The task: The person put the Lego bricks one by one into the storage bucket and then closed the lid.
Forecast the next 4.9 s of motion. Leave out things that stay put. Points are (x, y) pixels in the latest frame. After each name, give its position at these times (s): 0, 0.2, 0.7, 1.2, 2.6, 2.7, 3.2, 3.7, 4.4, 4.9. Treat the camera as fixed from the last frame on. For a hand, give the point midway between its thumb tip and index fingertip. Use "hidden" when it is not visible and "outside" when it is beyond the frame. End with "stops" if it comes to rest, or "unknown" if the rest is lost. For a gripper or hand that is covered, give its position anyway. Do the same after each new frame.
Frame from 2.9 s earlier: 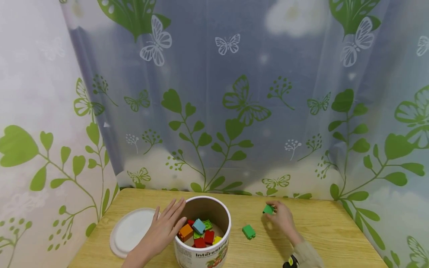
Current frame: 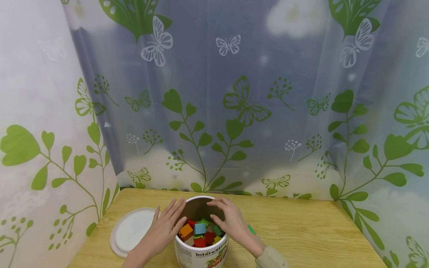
green Lego brick: (251, 229) (251, 229) (251, 229) (251, 229) (249, 220) (249, 218) (249, 212) (246, 205) (229, 198) (211, 207)
right hand: (210, 205) (214, 201) (233, 197) (240, 211) (245, 217) (245, 214) (244, 208) (242, 201) (225, 195) (208, 204)

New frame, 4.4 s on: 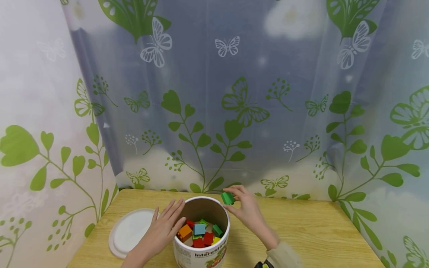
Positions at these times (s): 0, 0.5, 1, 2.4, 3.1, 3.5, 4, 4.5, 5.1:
green Lego brick: (228, 198) (210, 208) (205, 218) hidden hidden hidden hidden hidden hidden
round white bucket lid: (132, 232) (132, 232) (132, 232) (132, 232) (132, 232) (132, 232) (135, 235) (127, 250) (123, 260)
left hand: (188, 205) (188, 205) (188, 205) (183, 202) (136, 206) (116, 224) (114, 232) (107, 242) (104, 250)
right hand: (224, 195) (207, 204) (202, 214) (201, 198) (162, 211) (149, 220) (141, 236) (152, 246) (154, 259)

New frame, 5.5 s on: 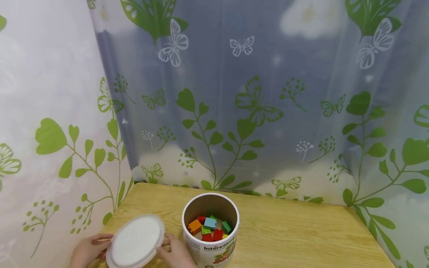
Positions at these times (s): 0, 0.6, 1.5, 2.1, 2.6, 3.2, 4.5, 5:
round white bucket lid: (135, 242) (133, 220) (184, 199) (214, 201) (217, 203) (215, 190) (208, 213) (210, 215)
left hand: (119, 234) (118, 207) (160, 189) (190, 189) (191, 190) (187, 186) (185, 200) (187, 205)
right hand: (162, 236) (164, 213) (212, 193) (240, 195) (244, 197) (243, 191) (235, 205) (235, 208)

